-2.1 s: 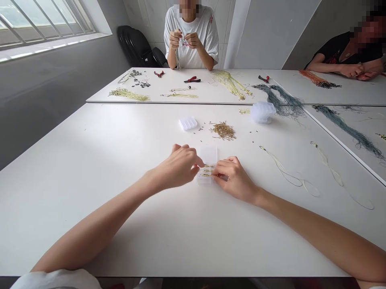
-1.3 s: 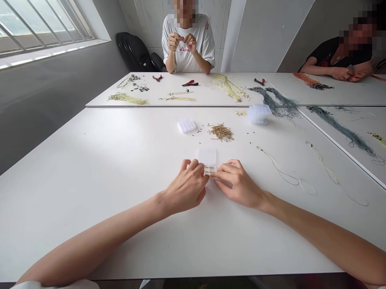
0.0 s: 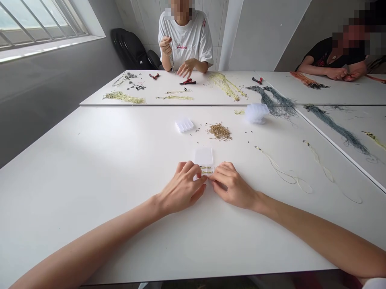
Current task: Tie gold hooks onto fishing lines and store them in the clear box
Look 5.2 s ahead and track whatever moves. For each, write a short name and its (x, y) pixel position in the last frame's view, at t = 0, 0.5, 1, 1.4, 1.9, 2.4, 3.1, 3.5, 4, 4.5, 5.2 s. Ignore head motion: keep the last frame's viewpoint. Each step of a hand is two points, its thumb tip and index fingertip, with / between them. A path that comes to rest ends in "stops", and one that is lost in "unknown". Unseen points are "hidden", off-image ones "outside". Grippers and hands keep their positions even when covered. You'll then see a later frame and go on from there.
clear plastic compartment box with hinged lid: (204, 163) (203, 165) (204, 165) (204, 164) (205, 165) (209, 172) stops
yellow fishing line with hook: (285, 173) (285, 171) (283, 165) (280, 157) (262, 164) (231, 183) (252, 149) (248, 149) (239, 162) (233, 165) (233, 179)
small gold hook fitting: hidden hidden hidden hidden hidden hidden hidden (233, 143) (233, 153) (230, 154) (228, 156)
left hand: (204, 185)/(208, 182) (200, 179)/(208, 174) (200, 178)/(209, 174) (200, 178)/(209, 175) (206, 178)/(215, 174) (227, 167)/(225, 174) (213, 137)/(212, 142) (235, 144)/(232, 156) (236, 155)/(231, 164) (232, 156)/(229, 148) (226, 158)/(225, 160)
right hand: (215, 182)/(209, 186) (258, 144)/(260, 145) (258, 146)/(259, 148) (260, 136)/(262, 136) (266, 146)/(263, 149) (231, 170)/(231, 172) (250, 150)/(251, 154) (246, 147)/(247, 150) (241, 154)/(241, 159) (235, 156)/(234, 158) (231, 164)/(229, 161)

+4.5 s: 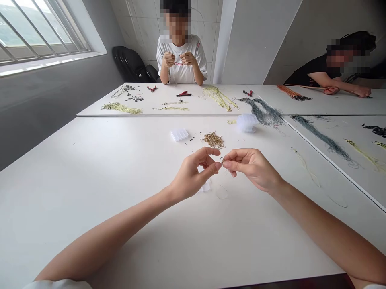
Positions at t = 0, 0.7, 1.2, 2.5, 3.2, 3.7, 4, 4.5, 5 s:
yellow fishing line with hook: (221, 173) (222, 186) (223, 181) (221, 178) (221, 171) (220, 170) (226, 168) (228, 169) (223, 164)
left hand: (222, 165)/(220, 157) (217, 167)/(217, 169) (215, 160)/(213, 166) (216, 162)/(215, 168) (219, 162)/(220, 170) (217, 165)/(218, 172) (215, 166)/(215, 172) (217, 166)/(217, 174) (218, 164)/(216, 173)
right hand: (225, 165)/(224, 167) (222, 172)/(220, 169) (223, 168)/(218, 160) (225, 175)/(225, 177) (223, 169)/(226, 175) (227, 166)/(222, 172) (228, 166)/(232, 170) (225, 164)/(230, 169) (225, 164)/(225, 165)

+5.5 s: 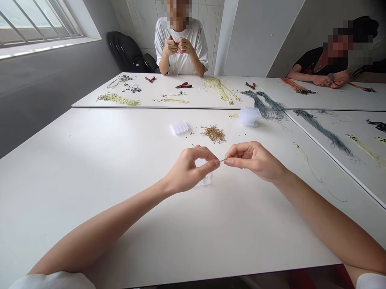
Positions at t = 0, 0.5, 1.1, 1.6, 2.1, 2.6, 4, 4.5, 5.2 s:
yellow fishing line with hook: (226, 161) (227, 161) (225, 165) (227, 164) (224, 177) (221, 173) (222, 163) (221, 163) (223, 155)
left hand: (221, 162)/(219, 171) (223, 164)/(222, 173) (224, 166)/(229, 171) (225, 165)/(225, 160) (221, 179)/(230, 181) (218, 176)/(228, 174) (222, 166)/(223, 166) (221, 161)/(225, 161) (220, 158)/(226, 157)
right hand: (227, 163)/(227, 165) (229, 162)/(233, 165) (231, 166)/(225, 165) (234, 164)/(233, 168) (225, 182)/(229, 187) (223, 176)/(224, 180) (223, 165)/(221, 168) (221, 164)/(219, 167) (225, 156)/(226, 161)

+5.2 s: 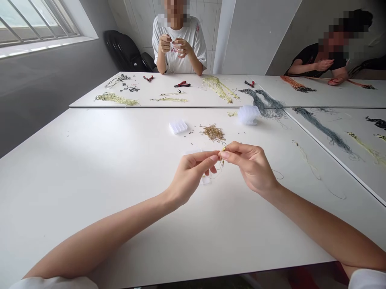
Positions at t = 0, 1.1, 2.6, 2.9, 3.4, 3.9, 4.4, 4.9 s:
yellow fishing line with hook: (222, 154) (220, 152) (228, 143) (221, 152) (221, 156) (220, 159) stops
left hand: (219, 157)/(225, 156) (219, 157)/(223, 170) (212, 149)/(211, 160) (215, 157)/(218, 159) (216, 158)/(221, 159) (215, 158)/(220, 159) (217, 159)/(218, 163) (217, 155)/(220, 160)
right hand: (224, 155)/(225, 159) (222, 156)/(220, 160) (230, 147)/(229, 150) (223, 159)/(221, 161) (222, 163)/(219, 165) (220, 163)/(218, 167) (221, 163)/(222, 166) (220, 162)/(218, 164)

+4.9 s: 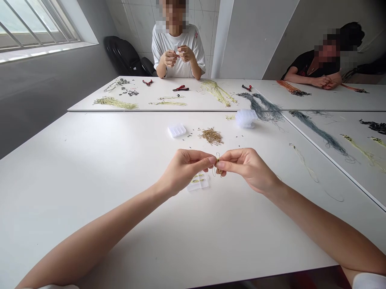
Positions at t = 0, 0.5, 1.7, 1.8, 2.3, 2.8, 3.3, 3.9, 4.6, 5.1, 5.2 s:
yellow fishing line with hook: (216, 164) (217, 163) (221, 154) (221, 154) (218, 156) (218, 154) (216, 159) (217, 172) (220, 183) stops
left hand: (215, 160)/(218, 165) (216, 161)/(222, 162) (219, 165)/(223, 175) (220, 165)/(224, 175) (216, 163)/(219, 174) (212, 157)/(219, 161) (208, 156)/(213, 151) (214, 173)/(223, 170) (216, 185)/(223, 189) (216, 188)/(221, 193) (215, 186)/(219, 191)
right hand: (218, 167)/(216, 169) (216, 166)/(214, 168) (221, 159)/(221, 162) (221, 160)/(220, 163) (217, 161)/(214, 164) (219, 156)/(217, 159) (217, 162)/(215, 164) (217, 172)/(218, 163) (220, 185)/(220, 168) (219, 188)/(219, 169) (218, 185)/(219, 169)

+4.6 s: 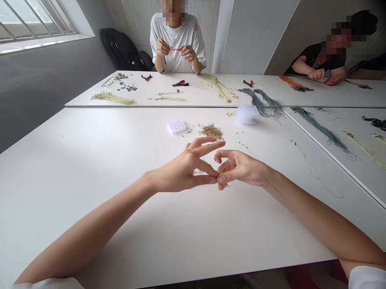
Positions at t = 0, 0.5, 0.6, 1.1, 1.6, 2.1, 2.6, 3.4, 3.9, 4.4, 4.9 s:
yellow fishing line with hook: (220, 179) (218, 181) (218, 180) (217, 172) (212, 168) (211, 169) (205, 175) (201, 178) (201, 180) (199, 178) (197, 179)
left hand: (216, 181)/(222, 185) (215, 184)/(221, 189) (215, 182)/(219, 187) (209, 171)/(213, 175) (209, 170)/(208, 174) (210, 169)/(210, 178) (204, 177)/(205, 187) (200, 181)/(197, 191) (199, 181)/(196, 192) (201, 181)/(197, 190) (199, 182)/(193, 192)
right hand: (220, 181)/(220, 165) (219, 184)/(218, 166) (218, 181)/(219, 165) (214, 164)/(212, 182) (213, 167)/(217, 179) (211, 168)/(215, 180) (210, 179)/(210, 188) (213, 184)/(202, 184) (207, 183)/(203, 187) (203, 180)/(201, 187) (203, 181)/(203, 190)

